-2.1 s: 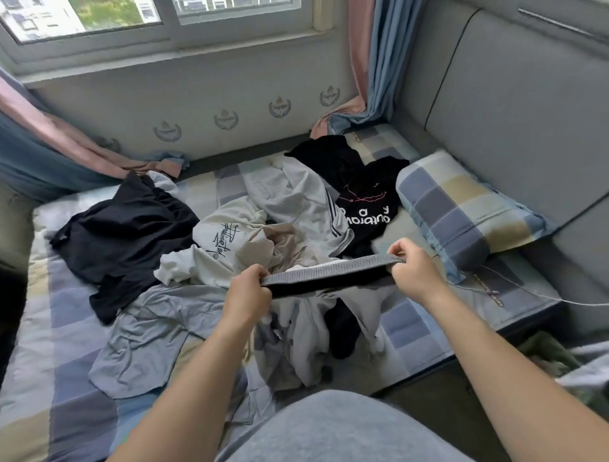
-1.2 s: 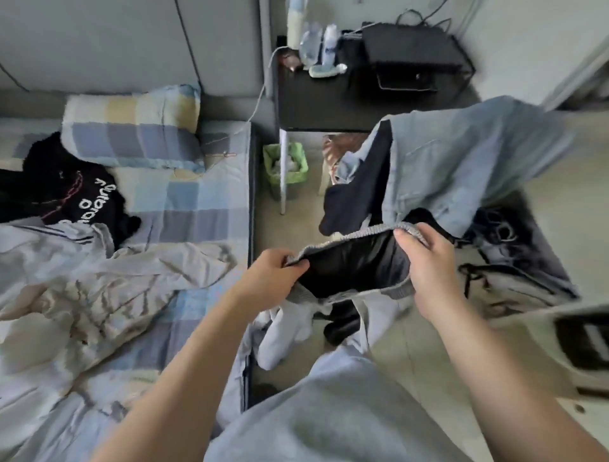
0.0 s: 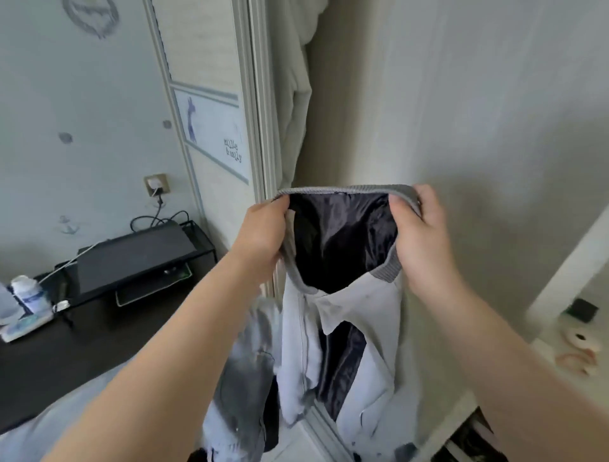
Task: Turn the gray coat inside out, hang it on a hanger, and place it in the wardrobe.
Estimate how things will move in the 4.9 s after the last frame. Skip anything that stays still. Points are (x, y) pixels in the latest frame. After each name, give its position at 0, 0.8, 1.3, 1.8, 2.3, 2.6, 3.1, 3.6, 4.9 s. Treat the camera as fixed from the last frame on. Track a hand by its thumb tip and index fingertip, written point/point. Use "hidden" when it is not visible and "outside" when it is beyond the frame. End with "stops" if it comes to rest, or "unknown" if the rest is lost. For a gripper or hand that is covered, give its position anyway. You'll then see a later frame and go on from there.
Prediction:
gray coat with dark lining: (343, 319) (386, 54) outside outside outside outside outside outside hidden
left hand: (290, 201)/(309, 209) outside outside outside outside outside outside unknown
right hand: (392, 194)/(394, 204) outside outside outside outside outside outside unknown

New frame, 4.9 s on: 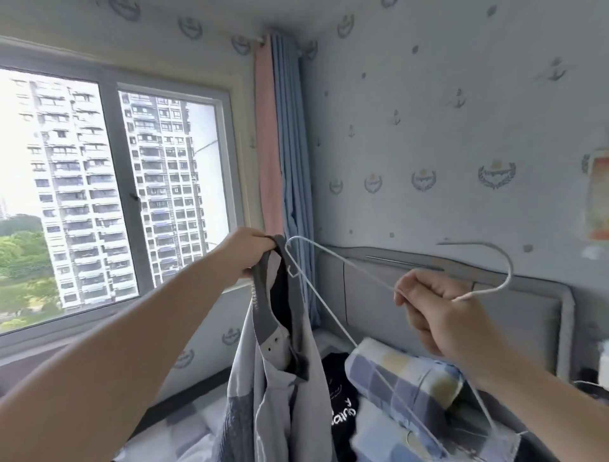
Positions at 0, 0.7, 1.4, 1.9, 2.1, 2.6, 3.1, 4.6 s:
gray coat with dark lining: (276, 381) outside outside outside outside outside outside outside
white wire hanger: (390, 329) outside outside outside outside outside outside outside
left hand: (271, 249)/(279, 254) (224, 461)/(234, 456) outside outside outside outside outside outside
right hand: (403, 279)/(403, 308) outside outside outside outside outside outside outside

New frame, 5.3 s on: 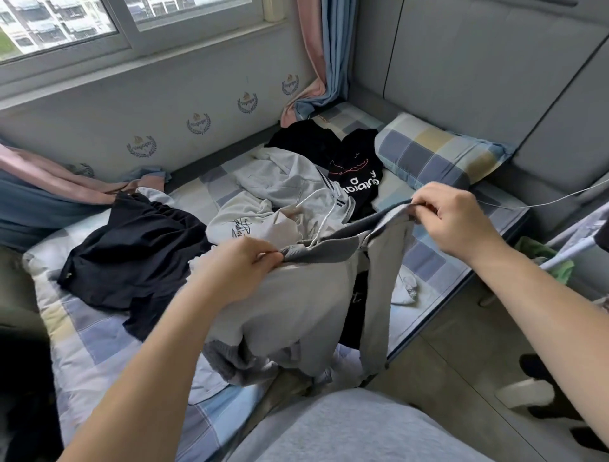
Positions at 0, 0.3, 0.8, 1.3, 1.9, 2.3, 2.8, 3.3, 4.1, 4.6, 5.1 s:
gray coat with dark lining: (300, 300) (312, 314) (329, 301) (328, 300) (341, 304) (350, 305) (353, 310) (352, 315) (331, 312) (334, 321) (339, 302)
white wire hanger: (319, 227) (342, 230) (364, 238) (364, 243) (381, 246) (390, 253) (398, 258) (403, 263) (385, 265) (369, 266) (361, 235)
left hand: (278, 254)/(279, 262) (310, 254)/(303, 255) (265, 227)/(266, 231) (277, 207)/(286, 206) (304, 252)/(282, 208) (283, 234)/(284, 230) (306, 225)/(299, 220) (316, 247)/(283, 219) (264, 233)/(284, 222) (321, 253)/(322, 261) (297, 235)/(300, 234)
right hand: (417, 208)/(415, 212) (342, 240)/(349, 249) (360, 230)/(373, 230) (352, 248)/(373, 268) (364, 229)/(374, 257) (378, 241)/(388, 266) (384, 246)/(398, 272) (393, 251)/(405, 277) (378, 258)/(387, 285) (363, 262)/(375, 283) (388, 261)/(389, 247)

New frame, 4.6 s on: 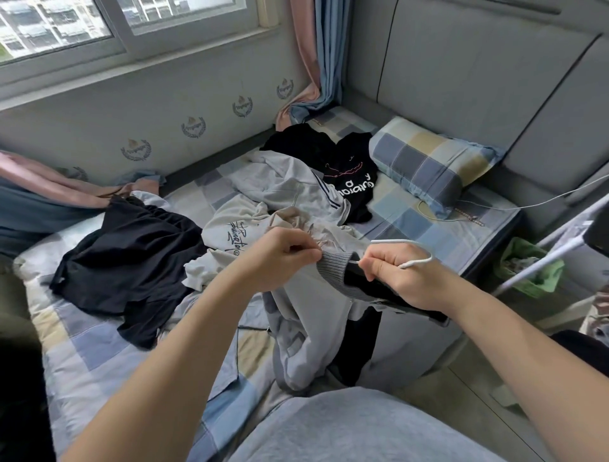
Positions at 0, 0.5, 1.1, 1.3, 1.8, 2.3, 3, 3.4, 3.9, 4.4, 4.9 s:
gray coat with dark lining: (333, 319) (338, 300) (327, 287) (329, 276) (325, 289) (343, 292) (384, 286) (572, 387) outside hidden hidden
white wire hanger: (366, 264) (358, 234) (304, 214) (305, 207) (326, 221) (349, 222) (407, 231) outside outside hidden hidden
left hand: (319, 252)/(320, 260) (296, 235)/(298, 234) (246, 234)/(252, 227) (249, 222)/(257, 212) (266, 225)/(274, 217) (288, 223)/(295, 217) (344, 228)/(351, 220) (514, 298)/(498, 302) outside unknown
right hand: (361, 260)/(372, 281) (385, 259)/(386, 246) (438, 224)/(430, 223) (412, 244)/(434, 210) (408, 238)/(403, 256) (438, 230)/(438, 250) (480, 263)/(472, 275) outside unknown

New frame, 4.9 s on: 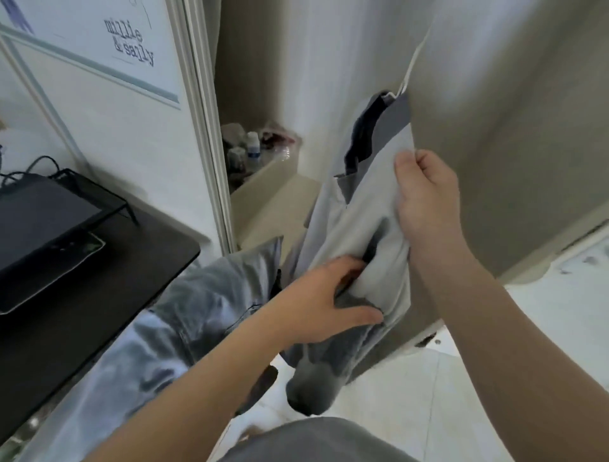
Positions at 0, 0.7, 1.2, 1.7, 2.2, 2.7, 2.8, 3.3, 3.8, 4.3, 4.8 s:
gray coat with dark lining: (357, 248) outside outside outside outside outside outside outside outside outside outside
white wire hanger: (398, 95) outside outside outside outside outside outside outside outside outside outside
left hand: (381, 312)/(371, 268) outside outside outside outside outside outside outside outside outside outside
right hand: (400, 152)/(395, 173) outside outside outside outside outside outside outside outside outside outside

